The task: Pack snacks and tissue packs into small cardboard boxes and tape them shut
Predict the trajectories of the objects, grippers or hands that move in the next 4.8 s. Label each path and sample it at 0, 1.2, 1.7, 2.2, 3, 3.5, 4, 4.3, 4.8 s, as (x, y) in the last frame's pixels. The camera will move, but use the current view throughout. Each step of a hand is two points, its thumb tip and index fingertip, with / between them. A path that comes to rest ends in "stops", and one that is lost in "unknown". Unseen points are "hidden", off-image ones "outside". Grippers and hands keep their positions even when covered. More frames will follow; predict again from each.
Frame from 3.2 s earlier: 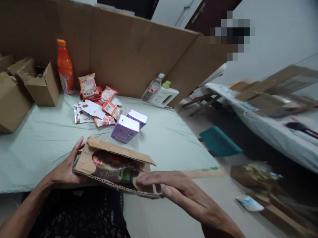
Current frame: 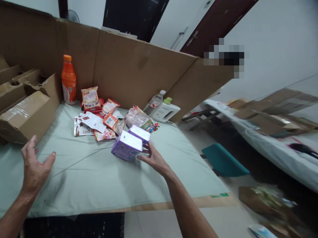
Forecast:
small cardboard box with clear tape: (12, 98) (2, 107) hidden hidden (79, 167) (85, 169) (85, 168) (85, 170) (89, 168)
purple tissue pack: (127, 146) (125, 142) (125, 138) (127, 140) stops
left hand: (53, 152)/(34, 135) (16, 125)/(2, 118) unknown
right hand: (136, 154)/(140, 140) (123, 150)/(132, 142) (122, 148)/(131, 139) (142, 160)/(144, 153) (106, 194)/(99, 197) (120, 175)/(116, 171) (122, 174)/(119, 163) (124, 176)/(122, 167) (143, 118)/(146, 116)

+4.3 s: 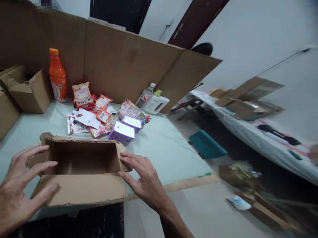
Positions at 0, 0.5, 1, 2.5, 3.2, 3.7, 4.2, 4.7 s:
small cardboard box with clear tape: (82, 169) (91, 159) (63, 183) (64, 171) (79, 160) (79, 155) (77, 154) (99, 179)
large snack bag with red and green trim: (132, 111) (130, 111) hidden (90, 156) (90, 156) hidden hidden hidden
left hand: (51, 178)/(56, 166) (57, 179)/(62, 156) (63, 180)/(61, 152) (64, 178)/(46, 148) (60, 182)/(73, 158) (68, 157)/(64, 135) (70, 157)/(77, 146) (70, 175)/(77, 161)
right hand: (121, 170)/(119, 161) (136, 112)/(139, 110) unknown

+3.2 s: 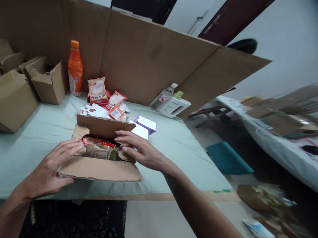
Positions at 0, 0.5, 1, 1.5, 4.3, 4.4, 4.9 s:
small cardboard box with clear tape: (103, 149) (105, 144) (99, 145) (117, 168) (190, 122) stops
small cardboard box with notched flaps: (50, 83) (50, 83) (50, 83) (50, 83) (88, 170) (96, 168) (95, 168)
left hand: (73, 168)/(88, 147) (82, 146)/(80, 124) (83, 147)/(91, 138) (83, 164)/(90, 152) (41, 181)/(52, 194) (51, 182)/(63, 196) (56, 181)/(63, 186)
right hand: (124, 146)/(114, 142) (139, 131)/(133, 117) (115, 170)/(107, 145) (122, 188)/(108, 162) (126, 170)/(126, 161) (132, 169)/(129, 163) (110, 183)/(111, 185)

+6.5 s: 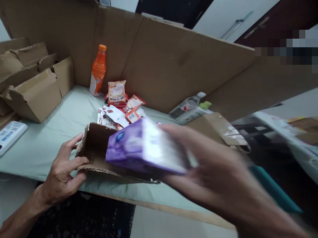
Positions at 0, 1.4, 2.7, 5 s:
small cardboard box with notched flaps: (102, 153) (115, 154) (115, 149) (257, 174)
purple tissue pack: (147, 149) (100, 148) (100, 148) hidden
purple tissue pack: hidden (178, 125) (127, 154) hidden
left hand: (81, 163)/(90, 163) (84, 159)/(92, 157) (83, 159)/(91, 156) (92, 142)/(92, 133)
right hand: (145, 160)/(135, 139) (172, 144)/(173, 120) (145, 149)/(141, 142) (209, 176)/(213, 165)

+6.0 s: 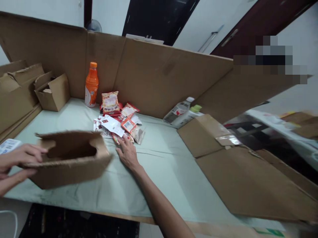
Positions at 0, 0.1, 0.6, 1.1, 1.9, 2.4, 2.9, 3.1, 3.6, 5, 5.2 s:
small cardboard box: (72, 159) (100, 172) (118, 164) (117, 158) (115, 166) (113, 165) (114, 160) (115, 160) (118, 168) (118, 166) (118, 171)
orange and white snack pouch: (131, 127) (131, 127) (131, 127) (131, 127) (131, 127) (131, 127) (131, 127) (131, 127) (131, 127) (218, 122) (120, 160)
left hand: (43, 168)/(49, 174) (57, 174)/(62, 182) (85, 169)/(92, 175) (80, 168)/(94, 170) (78, 173)/(92, 176) (75, 170)/(86, 169) (80, 171)/(88, 166) (80, 153)/(85, 163) (87, 175)/(93, 154) (95, 169)/(96, 139) (92, 169)/(93, 135)
right hand: (117, 148)/(117, 140) (120, 147)/(119, 140) (161, 157)/(144, 149) (150, 162)/(140, 158) (98, 162)/(81, 149) (103, 162)/(93, 157) (147, 167)/(142, 164) (151, 168)/(141, 156) (139, 143)/(140, 129) (194, 149)/(189, 156) (138, 164)/(131, 169)

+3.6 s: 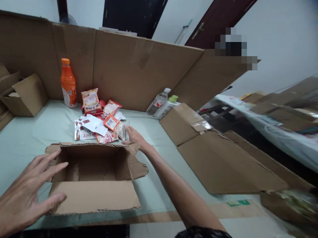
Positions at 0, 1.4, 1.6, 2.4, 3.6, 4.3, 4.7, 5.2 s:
small cardboard box: (95, 175) (95, 173) (94, 179) (96, 181) (90, 181) (91, 185) (97, 179) (98, 179)
orange and white snack pouch: (114, 125) (168, 122) (91, 169) (81, 175) (78, 183) (71, 189) (85, 178) (87, 175)
white Super Meal pouch: (94, 124) (94, 124) (94, 124) (94, 124) hidden (83, 173) (89, 170) (91, 167)
small pink snack packet: (107, 137) (107, 137) (107, 137) (107, 137) (107, 137) (107, 137) (107, 137) (109, 129)
left hand: (61, 191)/(66, 164) (68, 182)/(69, 146) (66, 183)/(65, 143) (66, 180)/(76, 181) (65, 184)/(66, 193) (63, 182)/(69, 178) (65, 181)/(76, 180) (67, 180)/(79, 176)
right hand: (122, 141)/(123, 127) (157, 150)/(155, 156) (114, 169)/(108, 175) (111, 143)/(103, 142) unknown

